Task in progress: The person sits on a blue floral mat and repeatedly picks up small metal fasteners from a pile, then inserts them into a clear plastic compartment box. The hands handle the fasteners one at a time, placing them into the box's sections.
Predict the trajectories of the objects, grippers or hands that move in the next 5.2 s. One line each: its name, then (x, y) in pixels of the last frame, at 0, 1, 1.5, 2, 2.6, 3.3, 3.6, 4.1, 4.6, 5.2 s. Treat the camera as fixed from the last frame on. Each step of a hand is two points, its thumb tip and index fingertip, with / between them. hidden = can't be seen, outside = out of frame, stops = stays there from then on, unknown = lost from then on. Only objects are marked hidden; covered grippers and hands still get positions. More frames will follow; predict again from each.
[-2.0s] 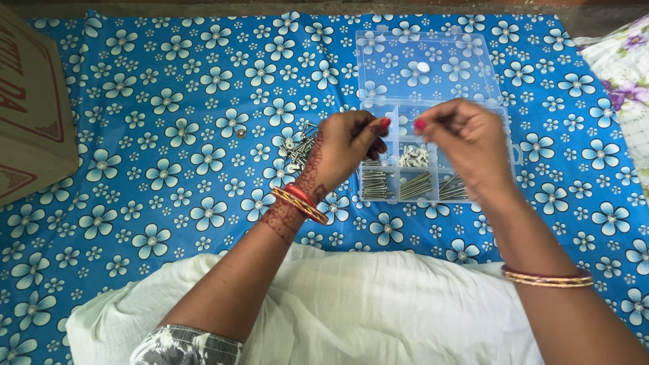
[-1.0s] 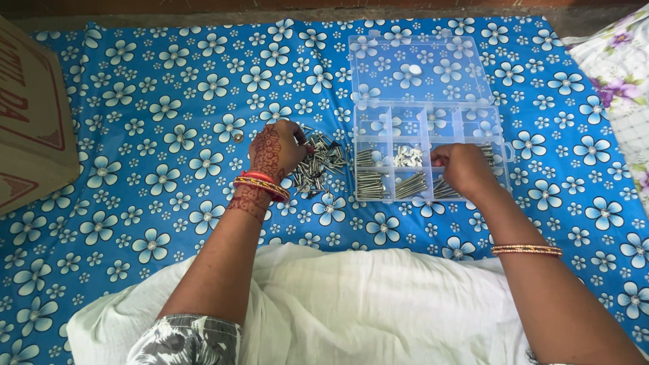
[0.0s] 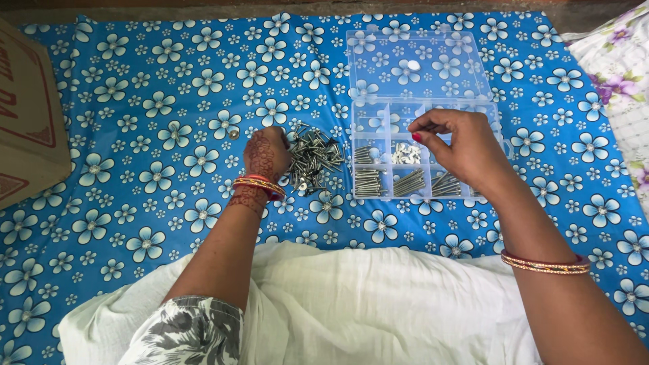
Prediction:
small metal screw: hidden (372, 148) (378, 141) (384, 130) (384, 131) (421, 122) (439, 134) (437, 144) hidden hidden
left hand: (284, 154)/(284, 148) (372, 151)/(377, 118) (377, 145)/(379, 136) (377, 130)/(377, 127) (376, 131)/(376, 132) (311, 109)/(312, 106) (326, 154)/(308, 115) (334, 172)/(323, 128) (328, 159)/(325, 143) (299, 146)/(311, 136)
right hand: (415, 136)/(411, 128) (380, 154)/(375, 141) (386, 140)/(385, 141) (390, 132)/(386, 133) (391, 131)/(387, 128) (427, 127)/(424, 123) (450, 141)/(439, 133) (448, 146)/(438, 144) (448, 161)/(435, 157) (451, 167)/(434, 155)

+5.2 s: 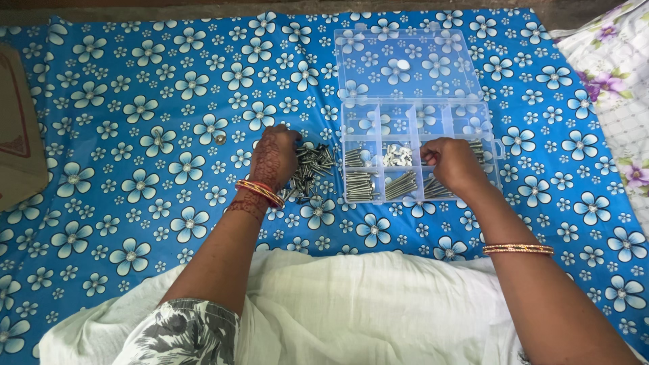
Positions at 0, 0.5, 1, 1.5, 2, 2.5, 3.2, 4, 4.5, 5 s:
small metal screw: hidden hidden hidden (363, 121) (372, 124) (375, 124) (375, 121) (433, 133) (421, 157) hidden
left hand: (287, 148)/(298, 138) (295, 155)/(292, 151) (301, 126)/(298, 122) (364, 125)/(359, 116) (374, 129)/(368, 119) (369, 126)/(370, 118) (369, 120)/(370, 119) (350, 118)/(350, 114) (323, 124)/(318, 121) (296, 133)/(295, 131)
right hand: (438, 166)/(421, 154) (434, 148)/(417, 141) (403, 148)/(390, 134) (370, 128)/(365, 118) (381, 122)/(379, 124) (384, 120)/(378, 123) (382, 123)/(377, 122) (442, 126)/(438, 125) (426, 152)/(423, 150) (429, 152)/(419, 152)

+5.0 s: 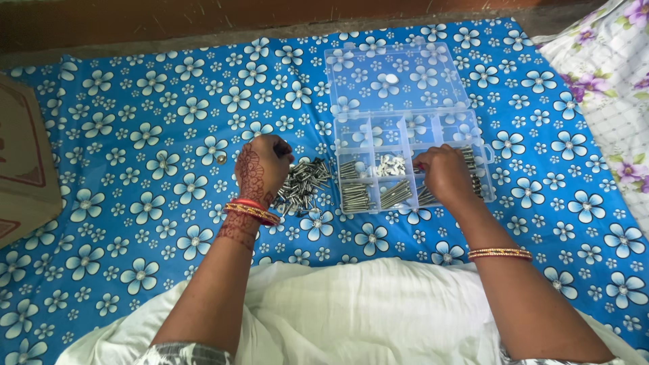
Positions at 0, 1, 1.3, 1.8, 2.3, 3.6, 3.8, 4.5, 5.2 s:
small metal screw: hidden hidden (294, 159) (347, 155) (356, 151) (359, 147) (357, 147) (415, 145) hidden
left hand: (290, 155)/(288, 153) (285, 175)/(286, 171) (293, 163)/(292, 162) (339, 157)/(349, 160) (351, 151)/(349, 148) (351, 147)/(354, 143) (350, 145)/(353, 147) (319, 131)/(318, 135) (306, 140)/(301, 144)
right hand: (424, 165)/(414, 165) (379, 153)/(374, 147) (371, 153)/(367, 147) (356, 165)/(351, 148) (365, 151)/(361, 148) (368, 146)/(362, 147) (364, 148)/(361, 143) (418, 147)/(417, 142) (415, 161)/(411, 160)

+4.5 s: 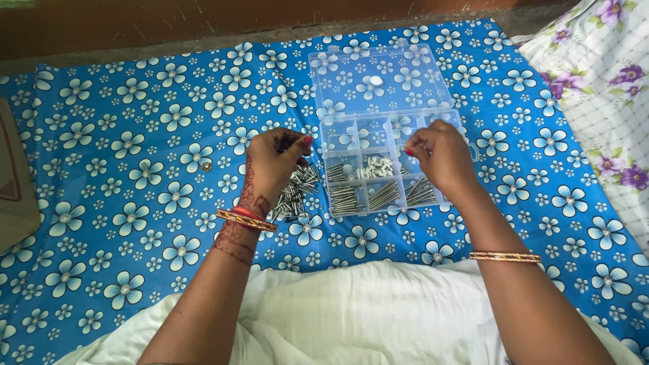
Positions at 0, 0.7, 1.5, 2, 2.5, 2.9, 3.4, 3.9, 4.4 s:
left hand: (309, 139)/(308, 143) (296, 148)/(292, 152) (258, 184)/(261, 171) (297, 202)/(277, 171) (274, 178)/(275, 168) (267, 169)/(267, 157) (265, 182)/(270, 159) (272, 190)/(280, 167) (278, 167)/(284, 158)
right hand: (410, 152)/(409, 146) (407, 165)/(403, 164) (389, 151)/(379, 142) (369, 158)/(365, 150) (367, 158)/(362, 150) (364, 159)/(358, 150) (307, 191)/(293, 170) (308, 184)/(285, 166) (299, 204)/(300, 204)

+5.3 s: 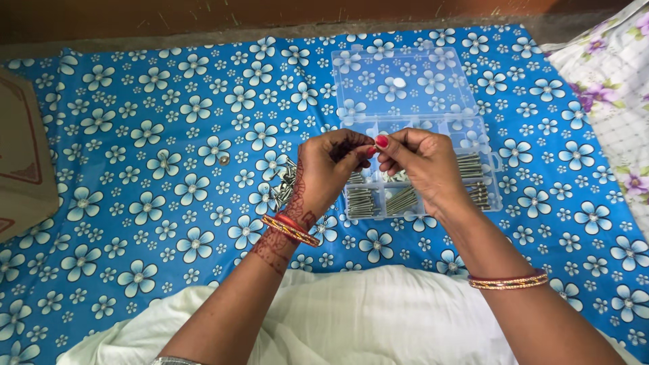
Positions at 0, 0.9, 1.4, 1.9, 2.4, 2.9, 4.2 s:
small metal screw: (376, 147) (370, 144) (369, 145) (369, 150) (432, 156) hidden hidden
left hand: (370, 149)/(371, 147) (363, 143)/(364, 144) (364, 145)/(364, 147) (363, 151)/(363, 150) (343, 148)/(335, 151) (311, 175)/(300, 173) (281, 183)/(275, 178)
right hand: (382, 141)/(380, 149) (377, 146)/(373, 143) (377, 147)/(373, 141) (377, 148)/(371, 148) (435, 156)/(433, 153) (426, 167)/(424, 163) (394, 149)/(391, 143)

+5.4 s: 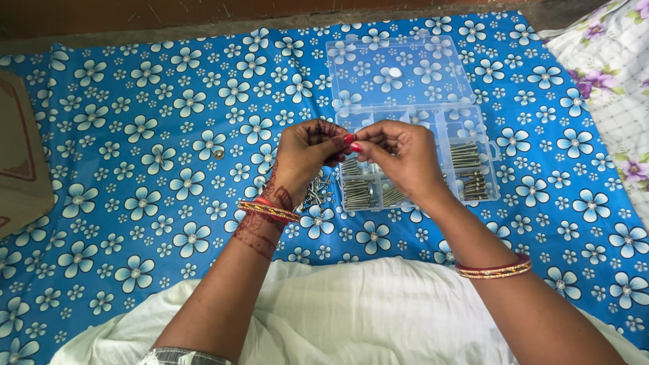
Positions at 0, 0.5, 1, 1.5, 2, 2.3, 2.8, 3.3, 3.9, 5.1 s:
small metal screw: (352, 142) (358, 140) (358, 139) (360, 134) (358, 135) (358, 133) (355, 136) (356, 139) (419, 145) hidden
left hand: (346, 138)/(345, 139) (352, 141)/(354, 138) (353, 140)/(353, 136) (353, 136)/(352, 137) (351, 135)/(352, 137) (351, 133)/(351, 138) (350, 135)/(350, 136) (351, 137)/(349, 139) (351, 137)/(347, 138) (332, 140)/(331, 140)
right hand: (355, 148)/(353, 140) (367, 136)/(362, 138) (368, 136)/(362, 137) (368, 136)/(363, 131) (365, 138)/(362, 134) (363, 137)/(359, 133) (364, 140)/(360, 135) (361, 144)/(357, 141) (422, 143)/(421, 140) (419, 154)/(415, 150)

